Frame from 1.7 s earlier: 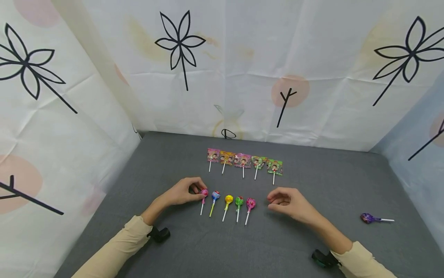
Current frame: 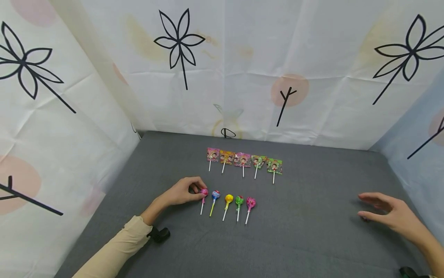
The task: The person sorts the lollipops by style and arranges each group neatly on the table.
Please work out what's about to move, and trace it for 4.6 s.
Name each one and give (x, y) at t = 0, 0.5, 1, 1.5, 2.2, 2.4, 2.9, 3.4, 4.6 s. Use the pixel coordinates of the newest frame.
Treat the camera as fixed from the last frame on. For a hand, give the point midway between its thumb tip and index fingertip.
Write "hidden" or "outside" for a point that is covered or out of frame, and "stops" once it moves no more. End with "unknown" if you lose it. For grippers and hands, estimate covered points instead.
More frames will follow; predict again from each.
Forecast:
purple round lollipop: (369, 216) (370, 216) (354, 209) (338, 204) (311, 203) (303, 204) (285, 208) (268, 207) (262, 208)
right hand: (359, 206) (364, 216) (350, 208) (336, 197) (310, 203) (303, 203) (285, 207) (268, 207) (261, 207)

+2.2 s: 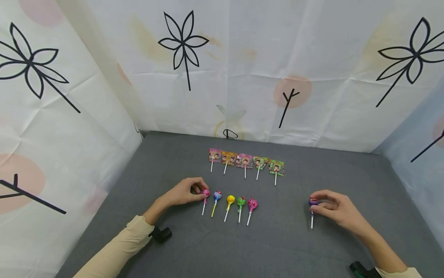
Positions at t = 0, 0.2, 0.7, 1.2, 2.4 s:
purple round lollipop: (313, 205) (305, 205) (287, 209) (270, 208) (264, 209)
right hand: (312, 205) (305, 205) (286, 209) (270, 208) (263, 208)

